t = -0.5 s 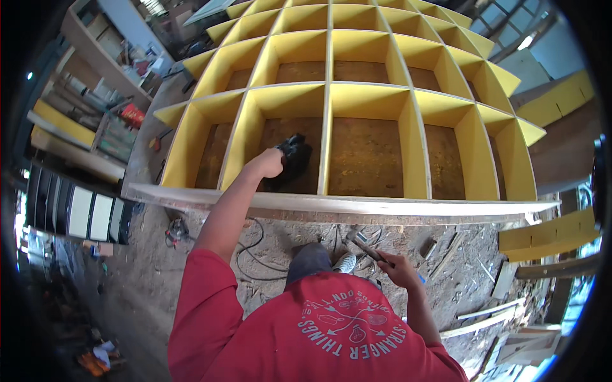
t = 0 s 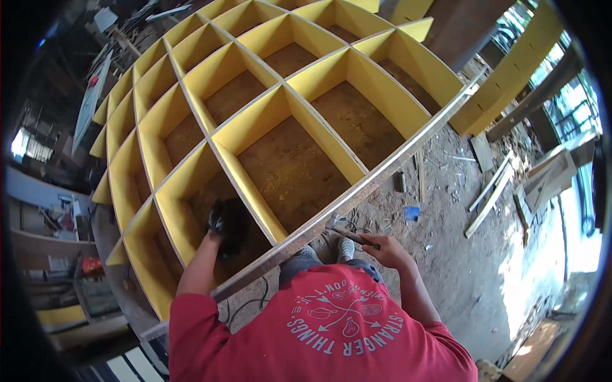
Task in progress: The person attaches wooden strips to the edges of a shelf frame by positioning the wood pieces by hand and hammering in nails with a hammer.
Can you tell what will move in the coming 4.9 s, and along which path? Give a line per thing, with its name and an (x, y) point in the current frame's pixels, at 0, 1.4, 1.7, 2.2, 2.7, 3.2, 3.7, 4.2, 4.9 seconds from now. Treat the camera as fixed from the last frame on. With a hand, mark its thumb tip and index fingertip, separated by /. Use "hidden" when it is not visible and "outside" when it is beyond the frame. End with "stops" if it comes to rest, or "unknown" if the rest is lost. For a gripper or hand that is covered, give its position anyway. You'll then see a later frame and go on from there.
metal claw hammer: (354, 237) (354, 234) (356, 233) (357, 236) (394, 224) (442, 122) (400, 93) (402, 93) (397, 105)
small nails: hidden hidden hidden (214, 216) (297, 197) (363, 133) hidden hidden (323, 174)
left hand: (224, 206)/(230, 201) (225, 216)/(228, 211) (222, 230)/(223, 224) (210, 218)/(214, 213) (296, 181)/(303, 192) (369, 130)/(367, 138) (357, 155)/(355, 156) (364, 148)/(362, 149) (328, 165)/(326, 173)
right hand: (364, 248)/(362, 236) (362, 248)/(363, 233) (364, 245)/(366, 231) (366, 247)/(367, 233) (399, 242)/(404, 229) (444, 140)/(435, 137) (402, 112)/(399, 107) (404, 115)/(403, 109) (407, 121)/(398, 119)

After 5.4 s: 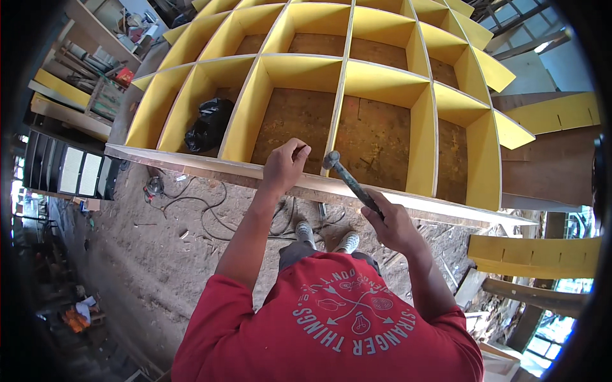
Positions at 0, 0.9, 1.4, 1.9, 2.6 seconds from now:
metal claw hammer: (356, 187) (348, 234) (348, 235) (348, 236) (340, 245)
small nails: (300, 149) (317, 206) (318, 208) (320, 209) (325, 190)
left hand: (308, 148)/(303, 149) (322, 209)/(324, 204) (315, 220)/(315, 202) (321, 213)/(322, 206) (324, 194)/(327, 194)
right hand: (367, 212)/(369, 194) (359, 245)/(364, 236) (360, 240)/(360, 229) (358, 249)/(364, 240) (350, 260)/(356, 248)

